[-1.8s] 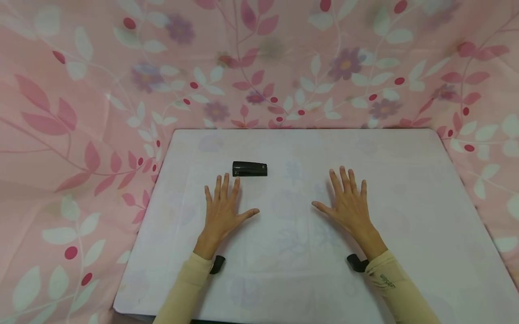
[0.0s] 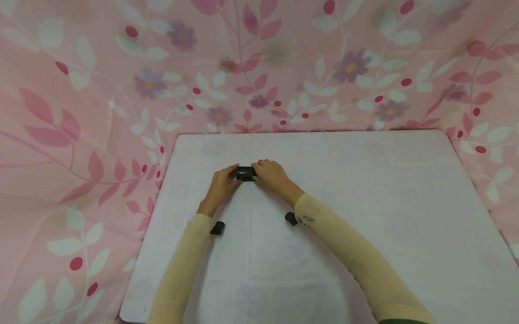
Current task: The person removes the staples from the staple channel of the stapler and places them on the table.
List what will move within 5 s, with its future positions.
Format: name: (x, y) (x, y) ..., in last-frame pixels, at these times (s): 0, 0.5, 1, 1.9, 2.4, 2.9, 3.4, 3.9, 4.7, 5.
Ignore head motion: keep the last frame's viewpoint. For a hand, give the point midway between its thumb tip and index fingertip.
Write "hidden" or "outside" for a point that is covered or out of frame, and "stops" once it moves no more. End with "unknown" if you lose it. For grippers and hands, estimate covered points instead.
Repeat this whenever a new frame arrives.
black stapler: (252, 174) (249, 173) (261, 179) (284, 190) (281, 190) (280, 189) (280, 190) (293, 192) (307, 192) (307, 191)
left hand: (238, 173) (238, 173) (251, 178) (273, 194) stops
right hand: (252, 173) (246, 172) (259, 178) (281, 191) (275, 191) (275, 192) (275, 191) (299, 182) (341, 188) (341, 191)

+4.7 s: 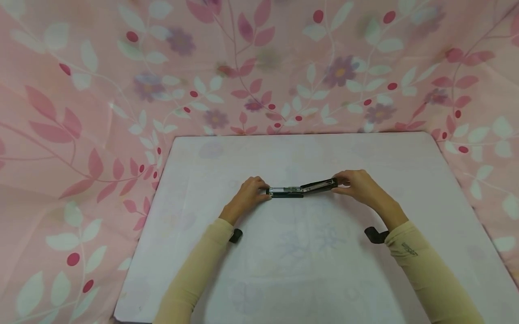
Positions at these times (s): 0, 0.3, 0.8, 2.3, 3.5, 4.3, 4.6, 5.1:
right hand: (333, 186) (333, 189) (332, 190) (281, 196) (278, 192) (274, 190) stops

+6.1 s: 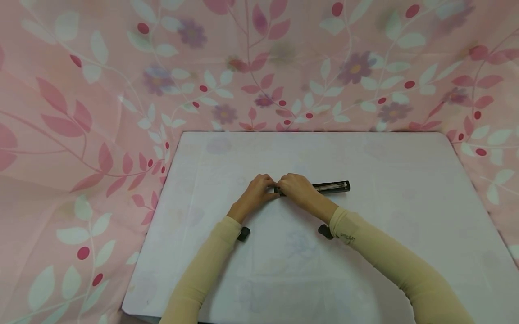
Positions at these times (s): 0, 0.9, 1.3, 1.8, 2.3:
silver strip of staples: hidden (295, 197) (311, 205) (316, 206) (317, 207)
right hand: (281, 189) (295, 200) (310, 206) (315, 208) (315, 208)

